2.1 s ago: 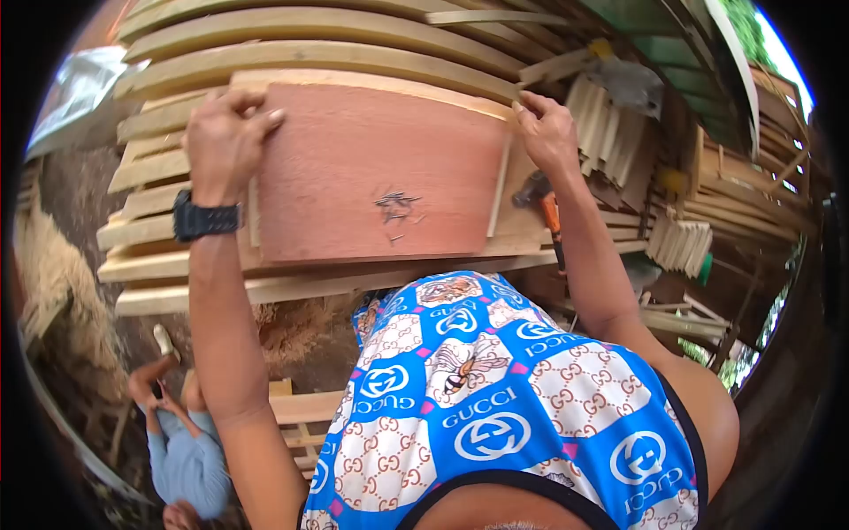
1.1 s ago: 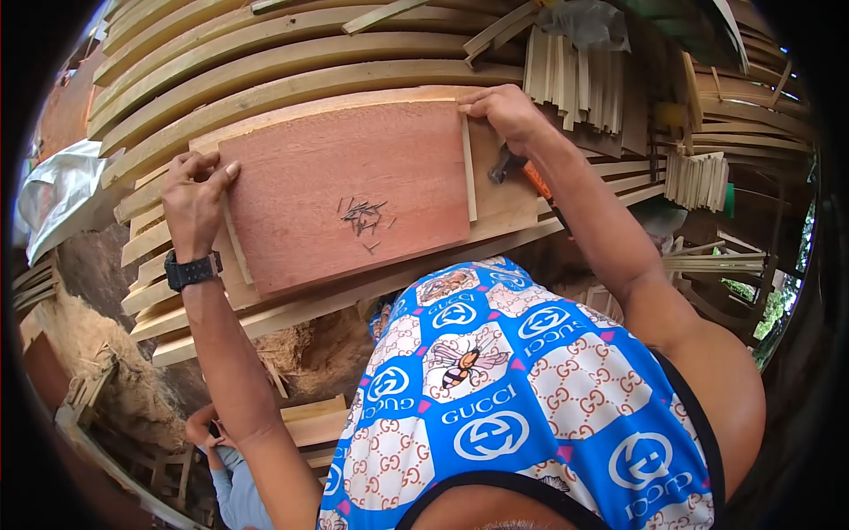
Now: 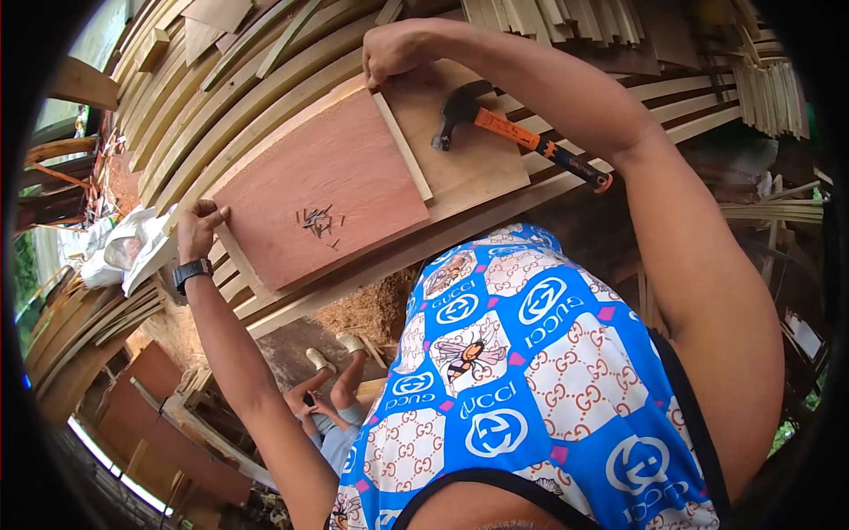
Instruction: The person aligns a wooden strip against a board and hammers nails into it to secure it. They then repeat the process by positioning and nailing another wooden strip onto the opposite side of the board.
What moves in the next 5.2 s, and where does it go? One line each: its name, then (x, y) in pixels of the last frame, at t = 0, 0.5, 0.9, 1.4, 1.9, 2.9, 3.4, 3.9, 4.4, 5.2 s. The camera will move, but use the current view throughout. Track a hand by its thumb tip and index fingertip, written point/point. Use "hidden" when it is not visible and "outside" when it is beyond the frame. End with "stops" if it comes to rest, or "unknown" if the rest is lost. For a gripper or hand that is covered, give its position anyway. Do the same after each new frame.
claw hammer with orange and black handle: (515, 134) (515, 134) (515, 134) (515, 134) (515, 134) (515, 134) (515, 134) (515, 134) (515, 134) (386, 185)
long pale wooden strip: (281, 132) (256, 154) (257, 159) (260, 154) (261, 152) (240, 174) (249, 166) (250, 167) (248, 161) (231, 171)
reddish plywood board: (325, 192) (295, 207) (291, 213) (296, 210) (298, 210) (264, 220) stops
left hand: (226, 209)/(218, 208) (210, 224)/(204, 220) (209, 226)/(203, 224) (213, 225)/(205, 224) (213, 226)/(204, 226) (297, 142)/(282, 124) (317, 127)/(314, 120) (314, 128)/(311, 121) (309, 116)/(303, 111) (300, 121)/(290, 123)
right hand: (372, 85)/(374, 85) (350, 102)/(328, 106) (356, 105)/(344, 114) (358, 104)/(349, 110) (357, 104)/(340, 109) (352, 109)/(332, 105) (349, 112)/(326, 107) (345, 117)/(328, 107) (329, 108)/(319, 98) (443, 149)/(430, 117)

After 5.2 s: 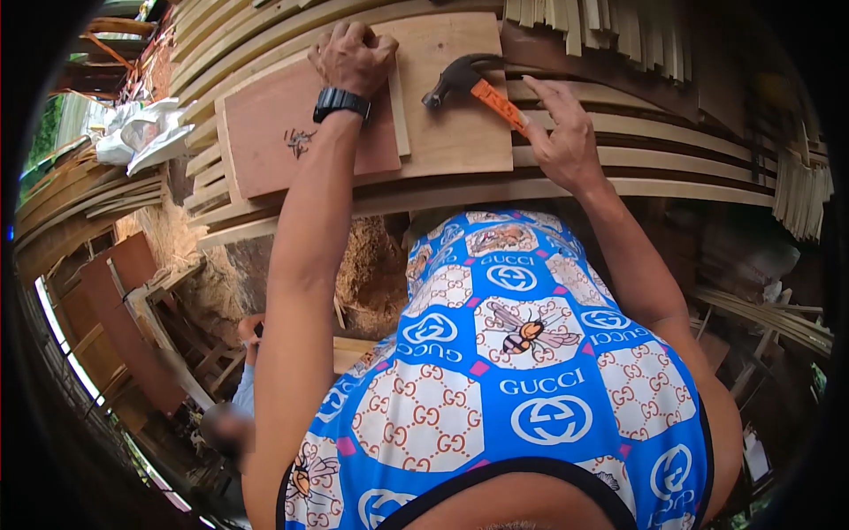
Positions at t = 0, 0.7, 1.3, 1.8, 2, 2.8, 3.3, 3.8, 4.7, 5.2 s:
claw hammer with orange and black handle: (501, 106) (477, 114) (485, 119) (495, 149) (491, 138) (410, 74) (378, 65) (444, 56) (409, 55) (384, 53)
long pale wooden strip: (289, 62) (274, 77) stops
small metal nail: hidden hidden hidden (350, 74) (348, 49) (363, 48) (373, 46) (371, 45) hidden hidden
left hand: (385, 37)/(372, 36) (353, 53)/(334, 40) (323, 143)/(314, 141) (353, 70)/(352, 61) (351, 44)/(351, 39) (370, 41)/(361, 40) (373, 42)/(366, 41) (401, 52)/(372, 37) (386, 50)/(384, 48) (382, 50)/(384, 45)
right hand: (530, 116)/(529, 81) (534, 154)/(538, 112) (534, 155)/(538, 113) (516, 164)/(505, 155) (507, 166)/(512, 154) (459, 94)/(435, 35) (455, 86)/(418, 40) (468, 90)/(461, 32) (409, 74)/(407, 64) (406, 80)/(403, 71)

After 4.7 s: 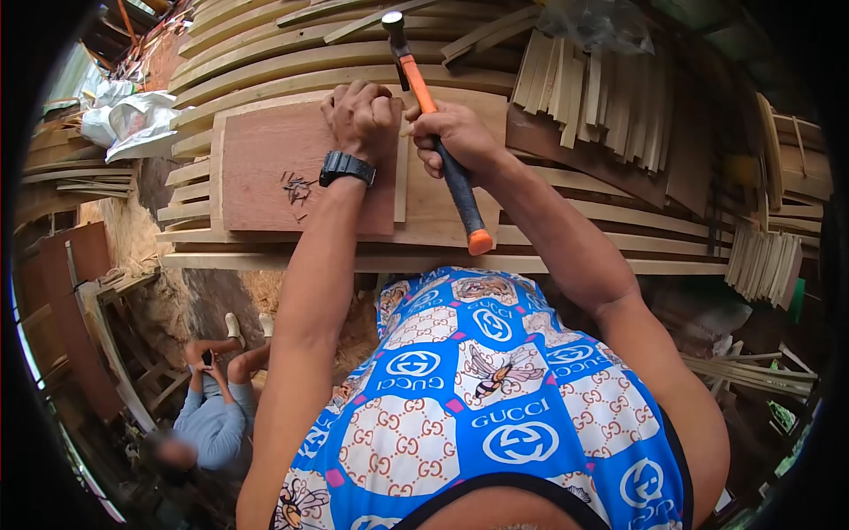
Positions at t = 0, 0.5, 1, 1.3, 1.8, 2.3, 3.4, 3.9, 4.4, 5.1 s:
claw hammer with orange and black handle: (431, 117) (419, 112) (455, 102) (438, 125) (413, 112) (403, 126) (485, 182) (493, 179) (517, 178) (337, 232)
short pale wooden strip: (218, 172) (218, 172) (218, 172) (218, 172) (218, 172) (218, 172) (218, 172) (218, 172) (218, 172) (234, 153)
left hand: (388, 100)/(386, 97) (385, 99)/(386, 94) (375, 95)/(382, 95) (357, 76)/(364, 69) (351, 67)/(362, 81) (351, 66)/(361, 78) (300, 165)/(297, 160) (334, 159)/(332, 158) (261, 173)/(273, 161) (264, 166)/(254, 171)
right hand: (409, 128)/(407, 118) (406, 134)/(404, 124) (440, 139)/(441, 105) (459, 165)/(448, 99) (450, 160)/(425, 104) (442, 156)/(417, 106) (489, 199)/(497, 147) (495, 194)/(506, 147) (524, 203)/(542, 149) (407, 112)/(406, 76)

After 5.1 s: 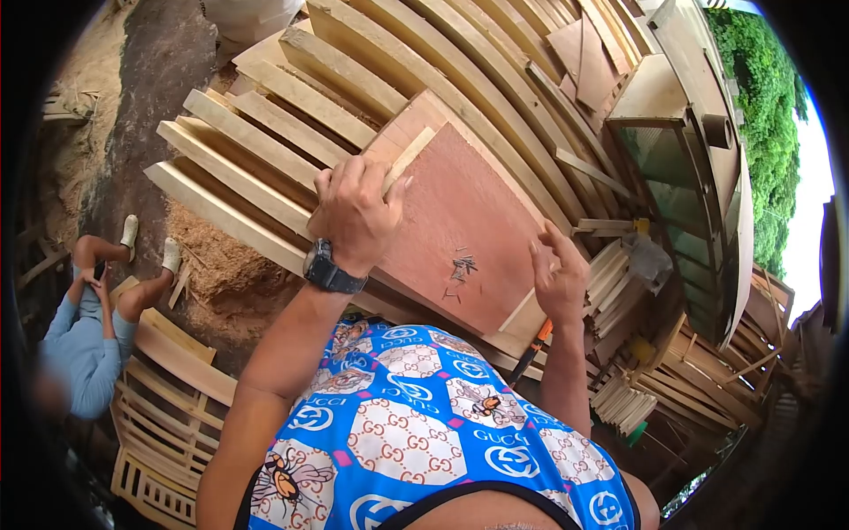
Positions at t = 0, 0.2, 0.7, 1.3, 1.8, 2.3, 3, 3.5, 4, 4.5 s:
claw hammer with orange and black handle: (541, 337) (541, 337) (541, 337) (541, 337) (545, 324) (564, 326) (567, 273) (589, 267) (577, 256) (571, 256)
small metal nail: hidden hidden hidden hidden (449, 145) (458, 125) (470, 145) (474, 146) (476, 154) (470, 151)
left hand: (405, 179)/(389, 173) (402, 185)/(388, 174) (409, 195)/(396, 182) (388, 159)/(391, 149) (451, 140)/(450, 133) (462, 123)/(457, 119) (473, 143)/(467, 140) (476, 145)/(472, 144) (477, 151)/(477, 144) (471, 154)/(461, 137)
right hand: (537, 244)/(551, 221) (484, 189)/(494, 162) (465, 161)/(473, 152) (516, 197)/(533, 173) (518, 355)/(532, 345) (537, 349)/(540, 353) (521, 288)/(518, 290) (531, 261)/(555, 225) (519, 254)/(543, 216) (525, 267)/(547, 230)

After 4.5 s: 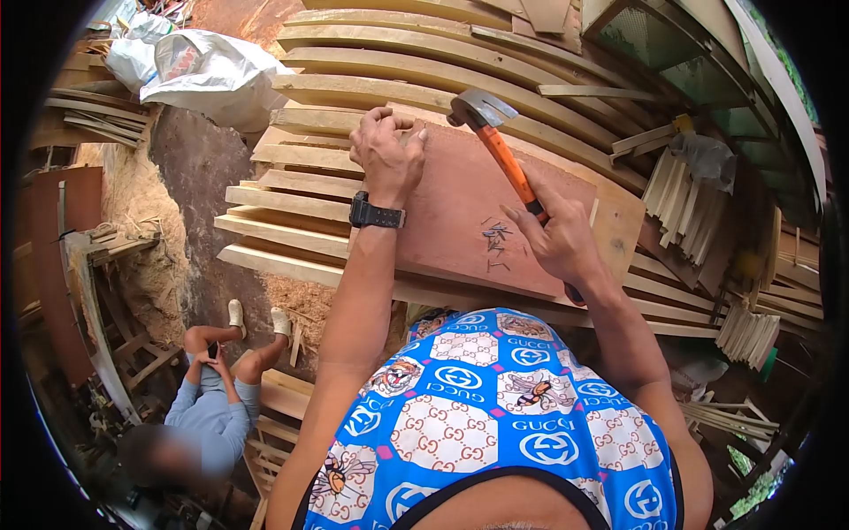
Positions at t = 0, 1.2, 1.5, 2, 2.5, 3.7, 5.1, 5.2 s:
claw hammer with orange and black handle: (512, 172) (486, 162) (491, 165) (485, 171) (468, 161) (477, 168) (523, 102) (523, 102)
left hand: (422, 131)/(409, 123) (424, 142)/(409, 134) (421, 141)/(409, 117) (418, 154)/(415, 121) (423, 150)/(416, 119) (422, 151)/(415, 119) (404, 256)/(367, 239) (406, 255)/(365, 240)
right hand: (513, 211)/(519, 161) (489, 206)/(496, 156) (492, 210)/(499, 158) (490, 220)/(495, 163) (478, 209)/(474, 152) (484, 203)/(483, 151) (408, 139)/(402, 124) (403, 135)/(400, 128)

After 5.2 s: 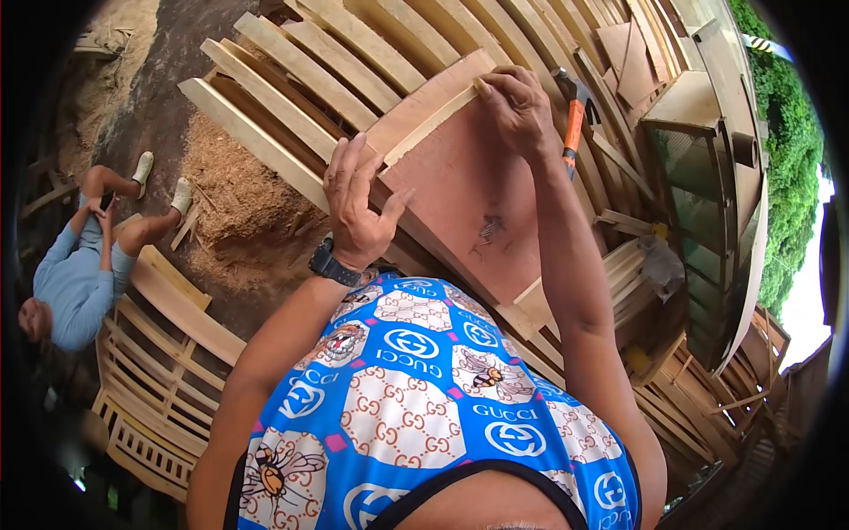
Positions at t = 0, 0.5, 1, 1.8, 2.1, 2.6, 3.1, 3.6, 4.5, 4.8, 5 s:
claw hammer with orange and black handle: (572, 136) (572, 136) (572, 136) (570, 155) (575, 153) (508, 107) (475, 120) (476, 131) (538, 102) (551, 104) (550, 109)
short pale wooden strip: (430, 125) (427, 121) (426, 119) (426, 121) (427, 123) (426, 124) (425, 135) (429, 135) (452, 131) (461, 130) (461, 134)
left hand: (407, 191)/(379, 152) (408, 196)/(379, 157) (408, 194)/(378, 155) (410, 185)/(387, 150) (415, 181)/(385, 150) (406, 189)/(385, 156) (414, 190)/(397, 160) (419, 191)/(400, 162) (416, 200)/(404, 168) (419, 208)/(406, 174) (420, 211)/(406, 176)
right hand: (485, 86)/(482, 79) (491, 61)/(480, 78) (478, 63)/(487, 83) (575, 113)/(602, 109) (559, 123)/(563, 127) (476, 97)/(495, 96) (461, 128)/(481, 121) (458, 140)/(476, 131) (517, 103)/(536, 100) (528, 109)/(550, 106) (530, 116)/(549, 111)

